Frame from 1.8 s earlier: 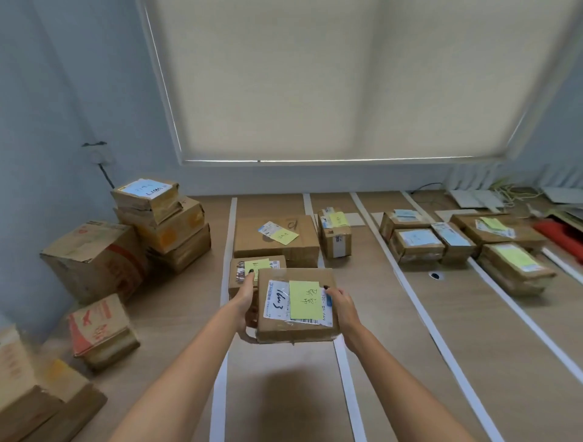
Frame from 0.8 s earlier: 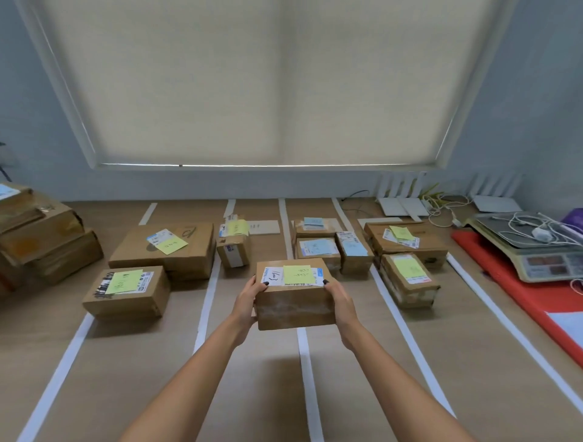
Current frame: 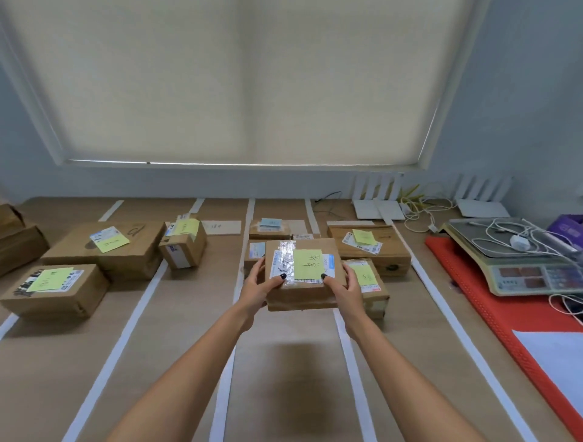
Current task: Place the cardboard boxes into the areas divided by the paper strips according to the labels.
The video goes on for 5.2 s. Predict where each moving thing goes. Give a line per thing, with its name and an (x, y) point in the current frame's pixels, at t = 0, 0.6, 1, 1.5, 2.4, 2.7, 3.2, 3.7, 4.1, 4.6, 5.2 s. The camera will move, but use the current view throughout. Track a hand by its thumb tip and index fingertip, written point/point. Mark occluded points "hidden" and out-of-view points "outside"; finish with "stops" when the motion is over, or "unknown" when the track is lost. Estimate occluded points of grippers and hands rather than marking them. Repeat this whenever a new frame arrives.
cardboard box with yellow note on white and blue label: (303, 273) (406, 260) (416, 270) (401, 288) (403, 285) (407, 282) (415, 282) stops
left hand: (283, 275)/(265, 258) (407, 257)/(382, 242) (413, 264)/(400, 252) (394, 273)/(384, 268) (405, 274)/(393, 264) (398, 265)/(386, 256) (343, 259)/(334, 238) (184, 269)/(185, 242) (102, 291)/(108, 264) outside outside
right hand: (323, 278)/(336, 263) (444, 260)/(446, 252) (452, 268)/(451, 260) (434, 282)/(429, 275) (431, 286)/(436, 275) (436, 275)/(435, 260) (369, 267)/(371, 243) (218, 260)/(231, 233) (122, 289)/(141, 260) outside outside

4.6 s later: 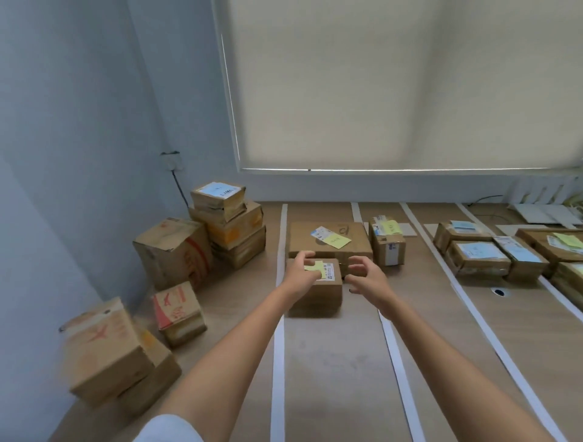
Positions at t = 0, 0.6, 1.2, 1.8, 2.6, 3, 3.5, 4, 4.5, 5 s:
long cardboard box with red print and blue note: (103, 351) (103, 351) (116, 348) (195, 285) (333, 275) (319, 258) (312, 262) (312, 265) (336, 277) (439, 287)
left hand: (320, 274)/(314, 253) (212, 283)/(212, 264) (71, 342)/(63, 342) (163, 279)/(161, 276) (309, 262)/(307, 247) (298, 251)/(300, 258) (295, 253)/(306, 261) (286, 250)/(305, 257) (319, 274)/(309, 261) (435, 280)/(417, 273)
right hand: (343, 277)/(348, 260) (240, 282)/(247, 266) (107, 337)/(127, 318) (195, 274)/(192, 280) (351, 277)/(352, 272) (329, 254)/(350, 241) (331, 257)/(329, 248) (321, 271)/(336, 257) (348, 277)/(360, 271) (476, 285)/(470, 277)

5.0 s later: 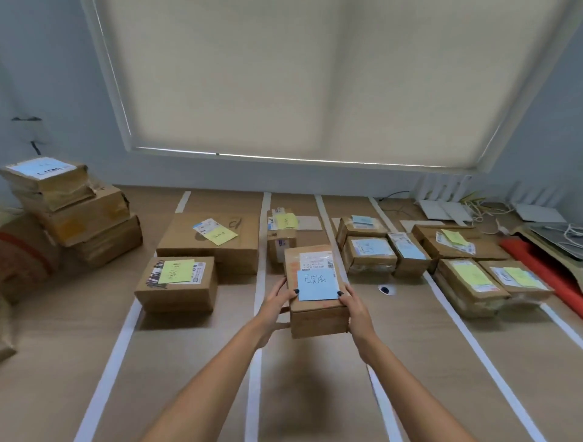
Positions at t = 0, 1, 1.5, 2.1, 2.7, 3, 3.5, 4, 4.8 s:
long cardboard box with red print and blue note: (315, 290) (382, 294) stops
small cardboard box with blue note: (47, 182) (47, 182) (47, 182) (47, 182) (47, 182) (47, 182) (47, 182) (45, 171) (152, 191)
left hand: (298, 285)/(287, 275) (383, 295)/(368, 282) (370, 284)/(359, 266) (275, 279)/(272, 255) (93, 259)/(96, 235) (31, 237)/(33, 216) outside (7, 172)/(15, 171) (134, 185)/(150, 190)
right hand: (340, 290)/(340, 280) (407, 298)/(406, 289) (406, 287)/(407, 270) (293, 277)/(300, 253) (123, 258)/(141, 236) (49, 245)/(82, 221) (64, 166)/(96, 163) (71, 167)/(81, 173) (175, 198)/(161, 206)

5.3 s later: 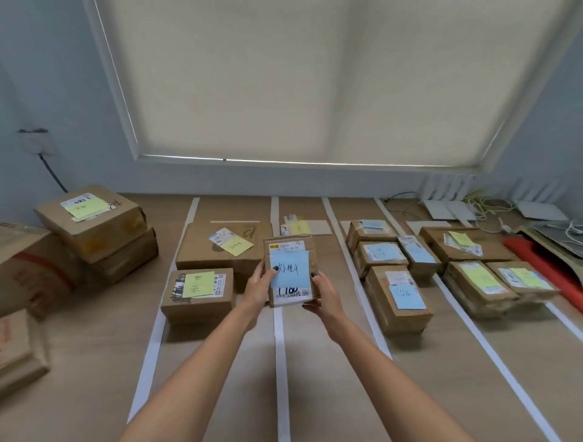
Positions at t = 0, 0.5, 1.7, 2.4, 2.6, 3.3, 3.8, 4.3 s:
small cardboard box with blue note: (291, 271) (330, 288) (333, 241) stops
left hand: (274, 270)/(272, 260) (325, 296)/(311, 278) (331, 249)/(317, 239) (334, 250)/(322, 231) (315, 250)/(305, 230) (83, 265)/(87, 242) outside outside
right hand: (312, 278)/(305, 273) (351, 293)/(351, 294) (342, 250)/(351, 247) (343, 251)/(344, 240) (335, 245)/(334, 235) (102, 280)/(114, 259) outside/(18, 272) (1, 343)/(37, 324)

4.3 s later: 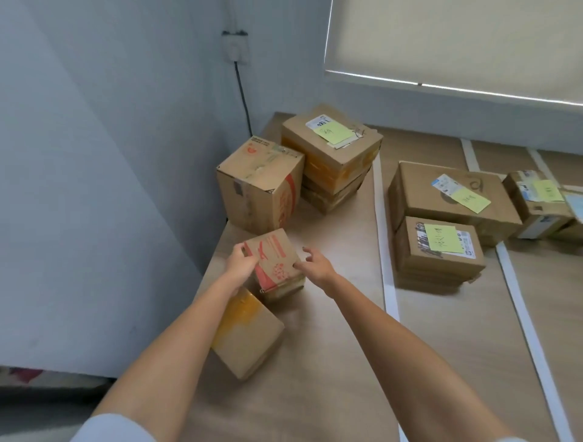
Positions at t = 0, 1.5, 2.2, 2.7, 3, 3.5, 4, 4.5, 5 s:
small red-striped cardboard box with yellow note: (274, 264) (573, 306) (572, 312) (553, 320) (535, 320) (546, 298) (510, 260) (510, 261) (505, 266)
left hand: (256, 252)/(248, 244) (526, 261)/(509, 251) (548, 293)/(535, 277) (547, 313)/(516, 281) (533, 316)/(503, 285) (550, 306)/(521, 272) (510, 268)/(490, 251) (518, 276)/(507, 254) (572, 274)/(550, 243)
right hand: (294, 262)/(304, 248) outside outside (581, 323)/(582, 290) (566, 323)/(567, 306) (575, 310)/(578, 300) (531, 276)/(534, 265) (528, 280)/(536, 261) (579, 284)/(582, 252)

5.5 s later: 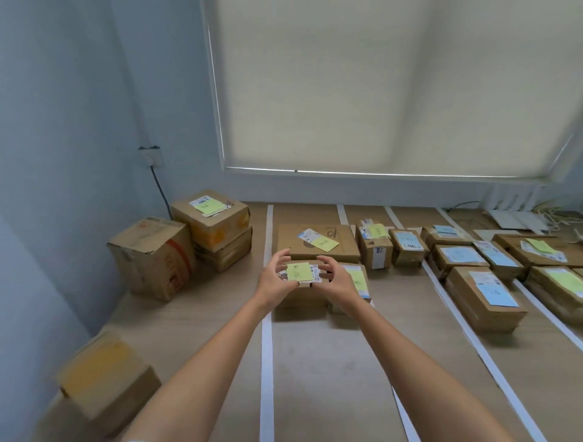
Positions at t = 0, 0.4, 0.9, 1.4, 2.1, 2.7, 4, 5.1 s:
cardboard box with orange tape and yellow note: (108, 380) (108, 380) (120, 379) (153, 360) (273, 346) (301, 357) (306, 309) (416, 281)
left hand: (302, 282)/(290, 250) (179, 299)/(179, 267) (73, 374)/(69, 351) (113, 345)/(112, 326) (263, 316)/(252, 297) (283, 318)/(277, 319) (275, 299)/(279, 300) (411, 280)/(391, 269)
right hand: (307, 283)/(316, 257) (204, 299)/(218, 273) (115, 367)/(139, 351) (150, 357)/(167, 346) (300, 343)/(306, 336) (349, 344)/(345, 354) (349, 300)/(348, 294) (456, 280)/(456, 271)

